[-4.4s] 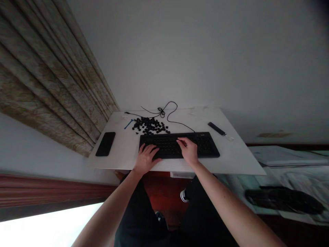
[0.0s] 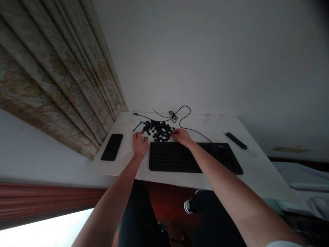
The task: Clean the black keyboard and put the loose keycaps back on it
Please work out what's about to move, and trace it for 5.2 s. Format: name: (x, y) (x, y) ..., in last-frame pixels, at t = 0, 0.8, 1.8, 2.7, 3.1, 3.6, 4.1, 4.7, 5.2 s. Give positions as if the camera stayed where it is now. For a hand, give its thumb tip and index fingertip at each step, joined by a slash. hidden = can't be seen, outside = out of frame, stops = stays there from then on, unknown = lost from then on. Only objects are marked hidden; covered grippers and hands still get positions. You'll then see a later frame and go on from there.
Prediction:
black keycap: hidden hidden (167, 139) (167, 156) (161, 163) (160, 165) (160, 165) hidden hidden
left hand: (145, 138)/(144, 133) (150, 128)/(148, 128) (165, 140)/(165, 138) (153, 158)/(156, 155) (160, 170)/(159, 157) (160, 172)/(160, 158) (160, 172)/(160, 158) (161, 171)/(161, 159) (161, 169)/(162, 164)
right hand: (171, 135)/(172, 135) (170, 136)/(171, 135) (172, 139)/(168, 137) (165, 158)/(165, 159) (162, 165)/(161, 166) (160, 166)/(160, 168) (160, 166)/(160, 166) (160, 166)/(162, 165) (197, 147)/(198, 150)

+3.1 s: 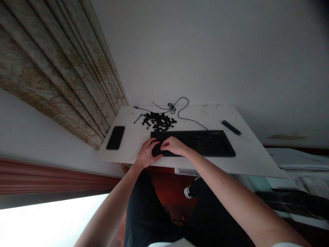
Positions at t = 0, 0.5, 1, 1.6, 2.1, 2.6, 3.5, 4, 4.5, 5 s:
left hand: (160, 155)/(159, 143) (160, 156)/(160, 144) (160, 156)/(160, 144) (161, 156)/(161, 145) (160, 154)/(162, 150) (153, 128)/(154, 124) (158, 122)/(159, 120) (156, 123)/(159, 122) (158, 122)/(159, 122) (158, 119)/(159, 116)
right hand: (161, 150)/(161, 151) (160, 151)/(160, 152) (160, 152)/(160, 151) (160, 151)/(162, 150) (194, 133)/(194, 136) (204, 140)/(203, 140) stops

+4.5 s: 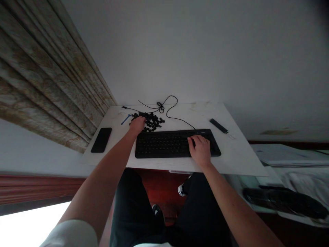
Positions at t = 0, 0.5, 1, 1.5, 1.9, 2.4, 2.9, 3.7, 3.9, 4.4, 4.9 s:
black keycap: hidden (143, 119) (154, 130) (160, 142) (165, 142) (142, 141) (141, 142) (142, 141) (143, 142) hidden hidden
left hand: (144, 123)/(145, 123) (143, 120)/(145, 117) (153, 134)/(151, 128) (159, 142)/(159, 137) (138, 145)/(140, 142) (137, 148)/(140, 142) (137, 148)/(139, 142) (138, 149)/(139, 142) (138, 149)/(139, 142) (141, 148)/(142, 141) (141, 147)/(141, 140)
right hand: (189, 139)/(189, 140) (189, 139)/(189, 140) (170, 141)/(170, 139) (160, 145)/(158, 142) (164, 143)/(166, 143) (142, 143)/(141, 143) (142, 143)/(141, 143) (142, 144)/(143, 141) (143, 144)/(144, 141) (160, 125)/(163, 127) (173, 127)/(175, 133)

